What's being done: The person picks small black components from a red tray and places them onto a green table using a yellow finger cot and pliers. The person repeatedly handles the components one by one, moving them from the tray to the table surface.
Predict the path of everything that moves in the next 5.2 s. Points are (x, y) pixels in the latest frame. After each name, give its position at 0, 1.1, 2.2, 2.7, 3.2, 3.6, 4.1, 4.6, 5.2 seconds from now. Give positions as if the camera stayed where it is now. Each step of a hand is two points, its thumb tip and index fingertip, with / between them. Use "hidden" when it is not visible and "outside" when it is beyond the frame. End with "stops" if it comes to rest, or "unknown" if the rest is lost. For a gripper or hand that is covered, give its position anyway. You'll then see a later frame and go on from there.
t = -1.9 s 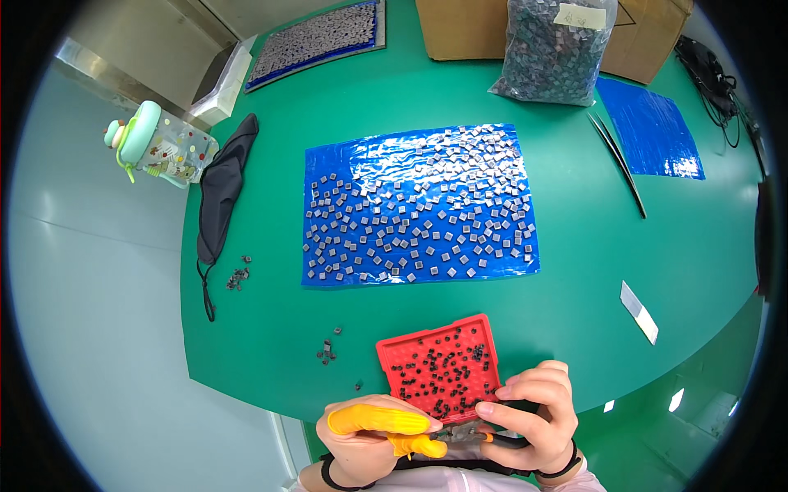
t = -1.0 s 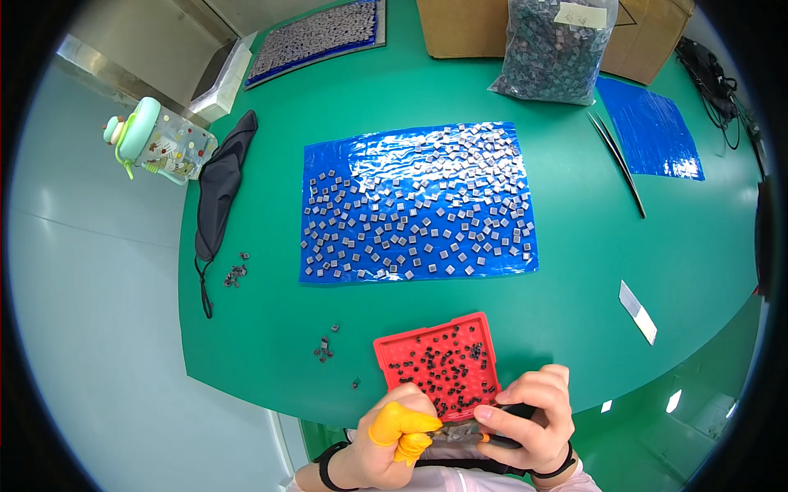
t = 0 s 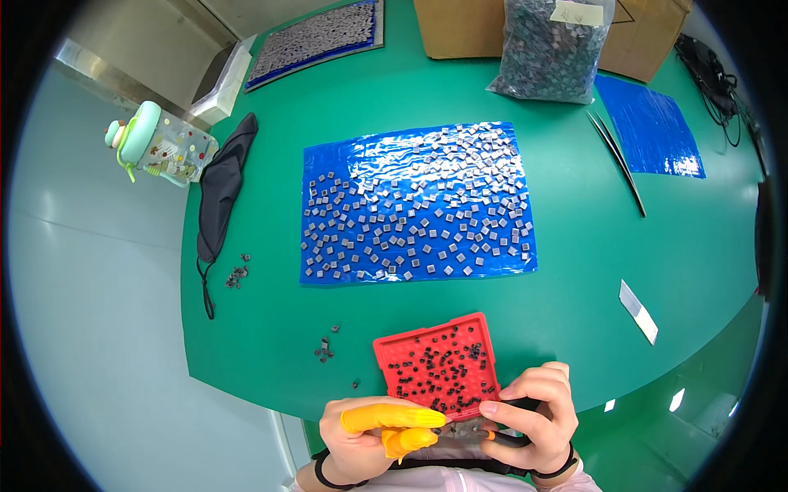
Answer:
orange and black pliers: (481, 428) (482, 427) (487, 404) (501, 382) (529, 374) stops
left hand: (437, 433)/(426, 408) (436, 431)/(427, 406) (405, 404)/(404, 386) (418, 411)/(427, 385) (440, 403)/(460, 381) (442, 402)/(465, 374) (437, 402)/(456, 380) (436, 407)/(454, 382) (415, 382)/(428, 366)
right hand: (485, 433)/(482, 412) (484, 429)/(484, 408) (491, 415)/(495, 388) (519, 400)/(513, 364) (539, 391)/(544, 358) stops

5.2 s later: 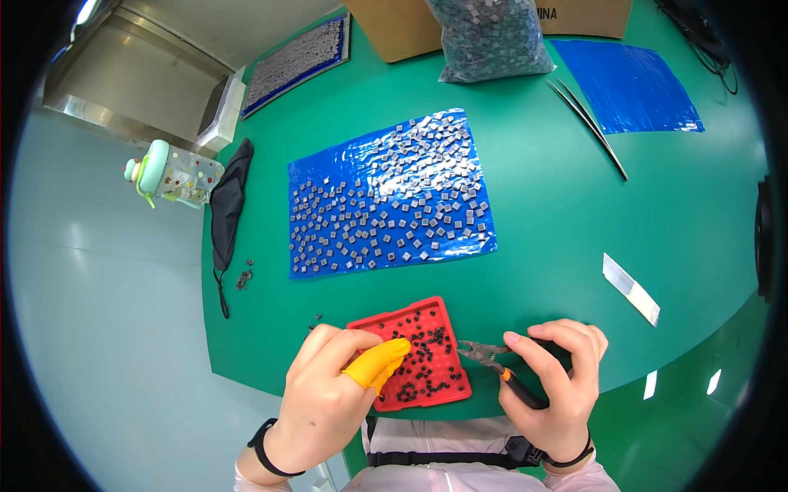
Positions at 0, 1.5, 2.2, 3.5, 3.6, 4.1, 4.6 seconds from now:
orange and black pliers: (500, 362) (496, 365) (499, 363) (502, 360) (501, 360) (504, 352) (453, 423)
small square black component: hidden hidden hidden hidden hidden (313, 344) (403, 423)
left hand: (388, 367)/(395, 350) (382, 371)/(391, 346) (313, 264)/(313, 236) (287, 320)/(287, 300) (288, 331)/(286, 312) (300, 353)/(295, 340) (396, 421)/(380, 405)
right hand: (516, 381)/(514, 341) (512, 384)/(509, 345) (516, 381)/(513, 344) (516, 379)/(516, 340) (516, 379)/(515, 340) (517, 374)/(515, 338) (469, 429)/(454, 399)

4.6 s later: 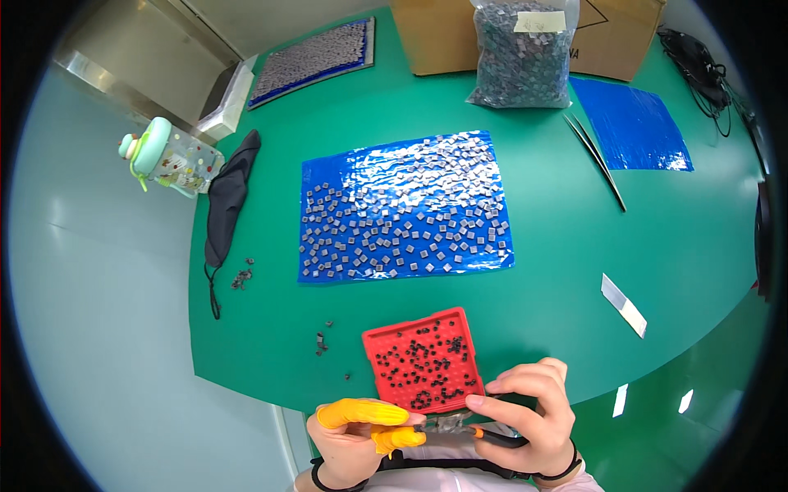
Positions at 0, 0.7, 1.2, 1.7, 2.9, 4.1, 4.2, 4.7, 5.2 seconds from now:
orange and black pliers: (469, 426) (474, 429) (482, 423) (479, 428) (477, 437) (479, 432) (478, 433) (485, 417) (486, 417)
small square black component: (419, 428) (426, 430) (441, 423) hidden hidden (441, 433) (435, 434) (438, 417) (437, 416)
left hand: (411, 427)/(396, 411) (406, 432)/(398, 415) (433, 425)/(426, 403) (430, 431)/(426, 416) (430, 428)/(434, 421) (433, 444)/(422, 422) (428, 434)/(429, 421) (425, 416)/(422, 396) (430, 419)/(426, 396)
right hand: (480, 432)/(474, 402) (475, 433)/(471, 408) (485, 428)/(479, 405) (480, 430)/(473, 409) (472, 437)/(472, 410) (478, 436)/(473, 414) (477, 435)/(472, 414) (486, 422)/(484, 398) (489, 422)/(490, 398)

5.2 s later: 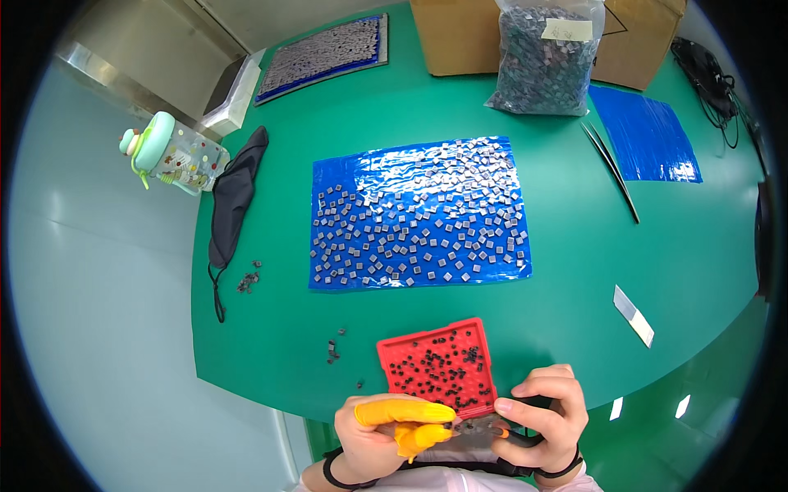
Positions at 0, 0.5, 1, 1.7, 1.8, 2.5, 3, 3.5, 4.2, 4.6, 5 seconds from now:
orange and black pliers: (496, 426) (505, 385) (515, 387) (512, 388) (511, 389) (517, 380) (518, 375) (466, 434) (478, 436) (485, 437) (476, 441)
small square black component: (449, 426) (438, 323) (422, 223) (424, 223) (424, 223) hidden hidden hidden hidden hidden hidden
small square black component: hidden hidden hidden hidden hidden (332, 351) (334, 346) (418, 434) (433, 437) (441, 436) (431, 442)
left hand: (442, 428)/(438, 406) (360, 401)/(355, 380) (397, 236)/(407, 218) (389, 232)/(409, 214) (382, 229)/(402, 211) (318, 358)/(317, 343) (313, 350)/(315, 342) (401, 433)/(385, 408) (414, 435)/(408, 410) (441, 439)/(439, 417) (432, 441)/(435, 424)
right hand: (498, 429)/(501, 408) (525, 396)/(516, 371) (524, 398)/(526, 372) (521, 397)/(523, 372) (520, 396)/(523, 372) (530, 393)/(530, 363) (527, 387)/(524, 358) (474, 439)/(471, 413) (480, 440)/(479, 419) (484, 439)/(486, 420) (472, 443)/(474, 423)

